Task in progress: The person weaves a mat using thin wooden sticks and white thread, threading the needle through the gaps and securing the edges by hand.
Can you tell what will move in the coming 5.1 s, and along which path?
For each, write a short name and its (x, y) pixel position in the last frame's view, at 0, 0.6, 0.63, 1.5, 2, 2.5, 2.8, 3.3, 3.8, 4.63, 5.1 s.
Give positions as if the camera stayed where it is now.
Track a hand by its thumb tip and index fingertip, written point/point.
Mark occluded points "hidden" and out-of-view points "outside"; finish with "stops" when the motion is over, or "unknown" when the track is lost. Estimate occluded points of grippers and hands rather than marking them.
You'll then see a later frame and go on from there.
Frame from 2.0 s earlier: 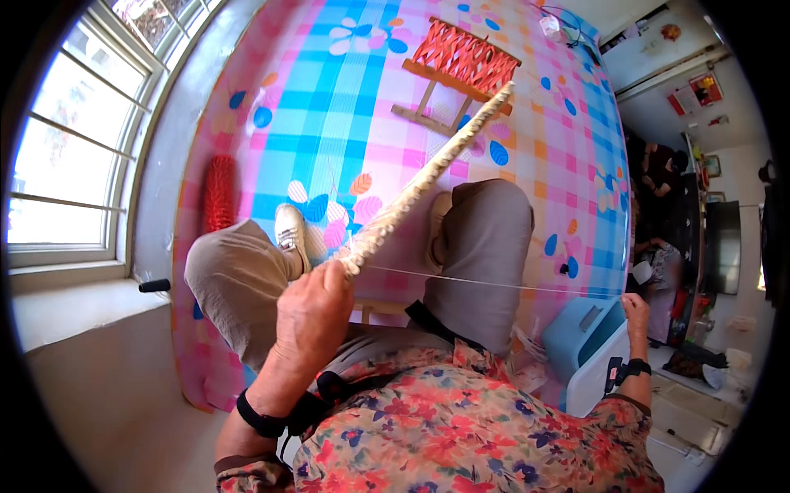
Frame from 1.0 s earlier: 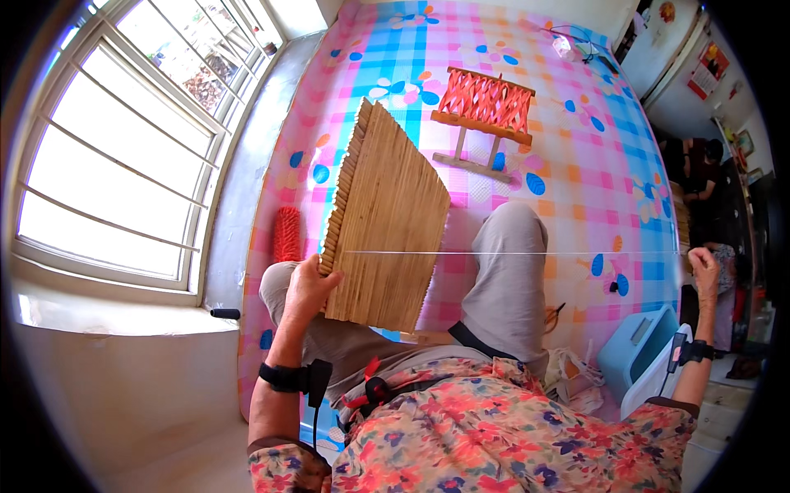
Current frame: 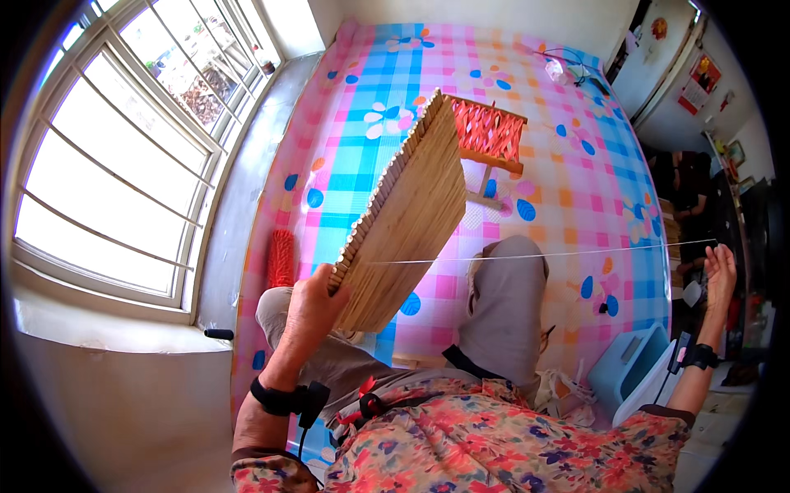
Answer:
woven mat of thin wooden sticks: (405, 216) (375, 234) (372, 239) (351, 252) (352, 251) (352, 250) (347, 253) (372, 219) (428, 283) (421, 268) (425, 228)
needle with white thread: (709, 242) (652, 170) (634, 167) (314, 325) (314, 326) (314, 326) (314, 326) (370, 312) (440, 348) (416, 331) hidden
left hand: (345, 288)/(331, 283) (311, 323)/(306, 309) (307, 328)/(303, 314) (316, 352)/(310, 340) (318, 352)/(312, 341) (318, 351)/(312, 341) (319, 352)/(311, 338) (362, 339)/(348, 319) (410, 365)/(410, 341) (386, 350)/(387, 325) (367, 330)/(364, 302)
right hand: (720, 249)/(719, 243) (676, 154)/(670, 128) (649, 143)/(642, 115) (330, 330)/(322, 323) (335, 330)/(323, 324) (335, 328)/(323, 324) (335, 327)/(322, 324) (396, 321)/(379, 314) (456, 354)/(441, 343) (437, 332)/(417, 321) (406, 310)/(400, 307)

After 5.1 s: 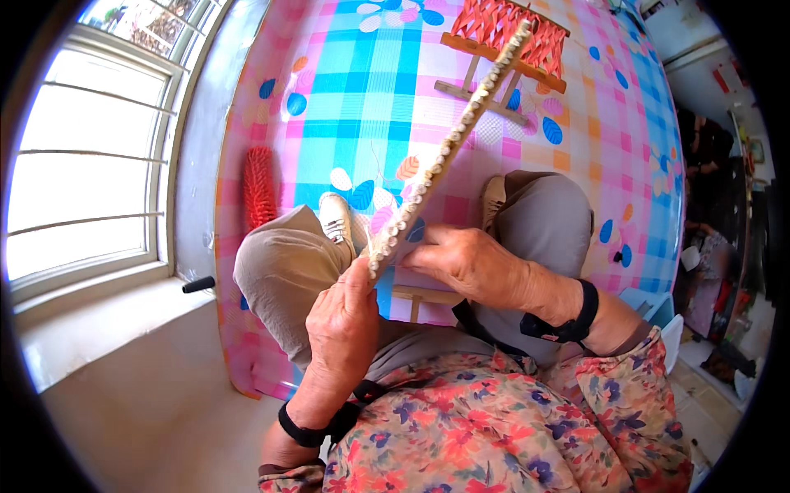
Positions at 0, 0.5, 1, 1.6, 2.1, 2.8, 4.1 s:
woven mat of thin wooden sticks: (447, 154) (439, 136) (442, 150) (427, 182) (427, 175) (426, 184) (413, 213)
left hand: (367, 290)/(362, 259) (358, 276)/(346, 244) (367, 284)/(360, 262) (385, 296)/(379, 268) (381, 284)/(375, 267) (389, 291)/(382, 271) (404, 330)/(394, 301)
right hand: (420, 271)/(410, 264) (401, 258)/(395, 250) (402, 269)/(386, 257) (429, 271)/(405, 259) (426, 270)/(402, 259) (444, 278)/(432, 268) (452, 300)/(438, 297)

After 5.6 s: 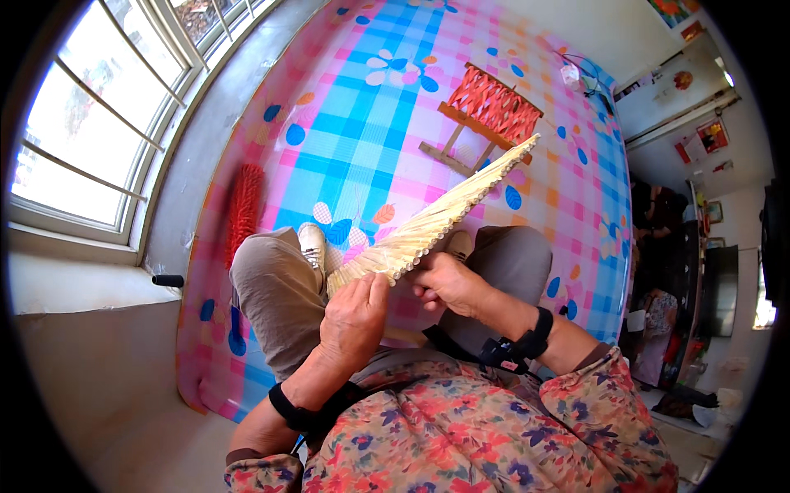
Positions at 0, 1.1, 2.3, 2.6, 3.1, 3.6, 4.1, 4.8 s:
woven mat of thin wooden sticks: (432, 222) (449, 211) (368, 259) (338, 261) (349, 271) (376, 274) (345, 270) (357, 266)
needle with white thread: hidden hidden hidden (349, 277) (337, 239) (494, 61) (363, 266) (364, 193)
left hand: (382, 295)/(384, 281) (378, 295)/(380, 281) (347, 297)/(351, 285) (339, 313)/(345, 296) (337, 327)/(349, 308) (333, 310)/(345, 290) (330, 334)/(325, 317) (358, 304)/(371, 296)
right hand: (405, 273)/(400, 277) (401, 271)/(389, 272) (407, 288)/(401, 278) (353, 281)/(362, 277) (334, 215)/(345, 225) (487, 13)/(476, 15) (373, 273)/(365, 263) (363, 193)/(365, 196)

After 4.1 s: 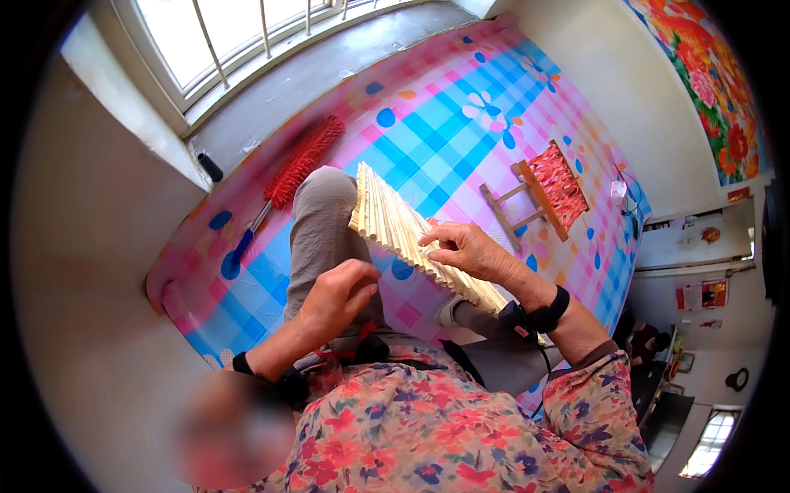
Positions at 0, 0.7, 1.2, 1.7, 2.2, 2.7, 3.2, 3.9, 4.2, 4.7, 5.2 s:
woven mat of thin wooden sticks: (413, 240) (417, 244) (418, 242) (423, 244) (439, 249) (432, 243) (434, 245) (431, 241) (423, 227) (417, 227) (415, 226)
needle with white thread: (423, 246) (465, 187) (466, 184) (503, 149) (534, 94) (502, 86) (493, 89) (455, 214) (421, 255) (409, 265) (407, 267)
left hand: (375, 289)/(378, 271) (403, 276)/(413, 277) (391, 268)/(399, 275) (401, 266)/(402, 265) (392, 258)/(407, 242) (396, 269)/(409, 256) (387, 278)/(408, 263) (365, 262)/(380, 247) (367, 263)/(381, 251) (361, 265)/(375, 257) (362, 266)/(376, 259)
right hand: (431, 256)/(425, 245) (465, 187)/(463, 190) (471, 179)/(467, 183) (513, 142)/(505, 141) (530, 89)/(525, 87) (503, 84)/(497, 81) (493, 83)/(483, 82) (475, 215)/(456, 214) (430, 255)/(426, 252) (431, 273)/(418, 266) (433, 277)/(415, 268)

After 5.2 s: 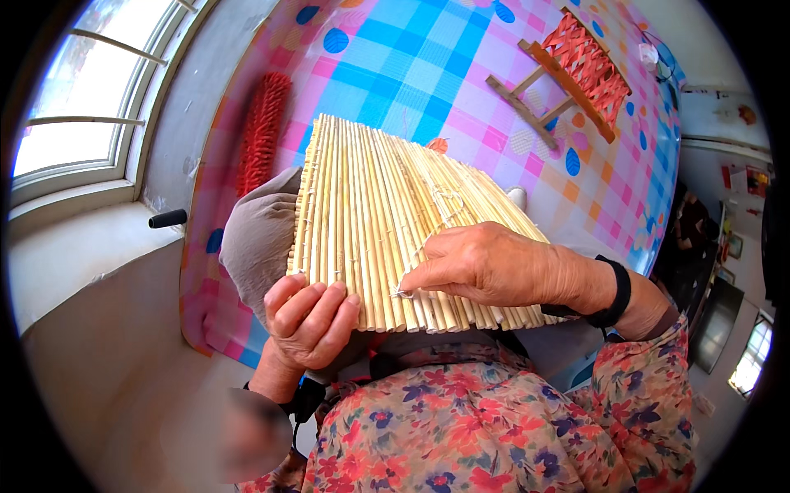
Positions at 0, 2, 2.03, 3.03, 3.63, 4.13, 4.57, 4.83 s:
woven mat of thin wooden sticks: (397, 222) (389, 236) (393, 237) (457, 232) (476, 191) (474, 184) (472, 191) (475, 193)
needle with white thread: (400, 291) (391, 283) (463, 69) stops
left hand: (345, 307)/(354, 300) (346, 293)/(352, 284) (347, 288)/(351, 282) (412, 86)/(422, 48) (461, 80)/(450, 28) (472, 91)/(450, 23) (453, 94)/(425, 22) (404, 86)/(402, 31)
right hand: (438, 290)/(411, 289) (423, 277)/(401, 252) (427, 277)/(401, 241) (521, 229)/(520, 195) (554, 199)/(554, 171) (554, 200)/(552, 172) (554, 162)/(536, 151) (502, 131)/(488, 116)

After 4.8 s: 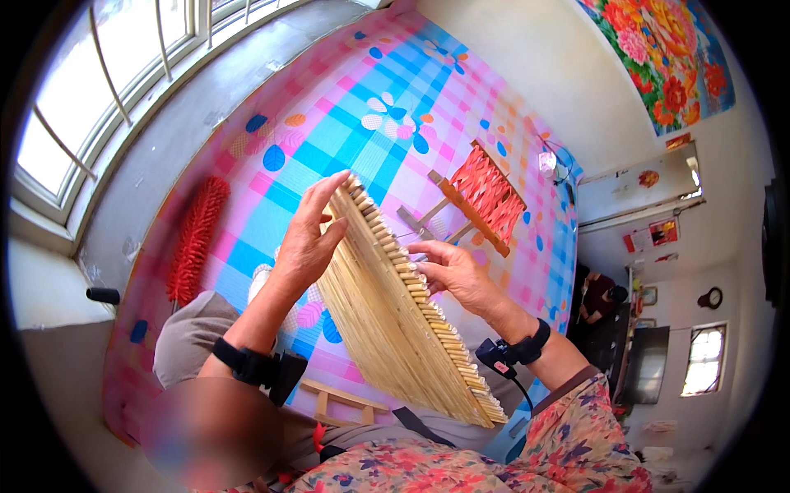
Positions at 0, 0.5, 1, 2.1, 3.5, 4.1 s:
woven mat of thin wooden sticks: (395, 314) (360, 311) (354, 315) (346, 321) (353, 304) (355, 305)
needle with white thread: (405, 234) (405, 234) (405, 234) (375, 234) (335, 211) (344, 215)
left hand: (340, 223)/(346, 174) (282, 209)/(283, 182) (271, 212)/(277, 187) (253, 216)/(259, 186) (355, 216)/(359, 208) (357, 217)/(361, 206)
right hand: (417, 262)/(404, 250) (390, 264)/(376, 261) (350, 286)/(340, 273) (332, 269)/(325, 264) (360, 193)/(367, 207) (366, 202)/(374, 209)

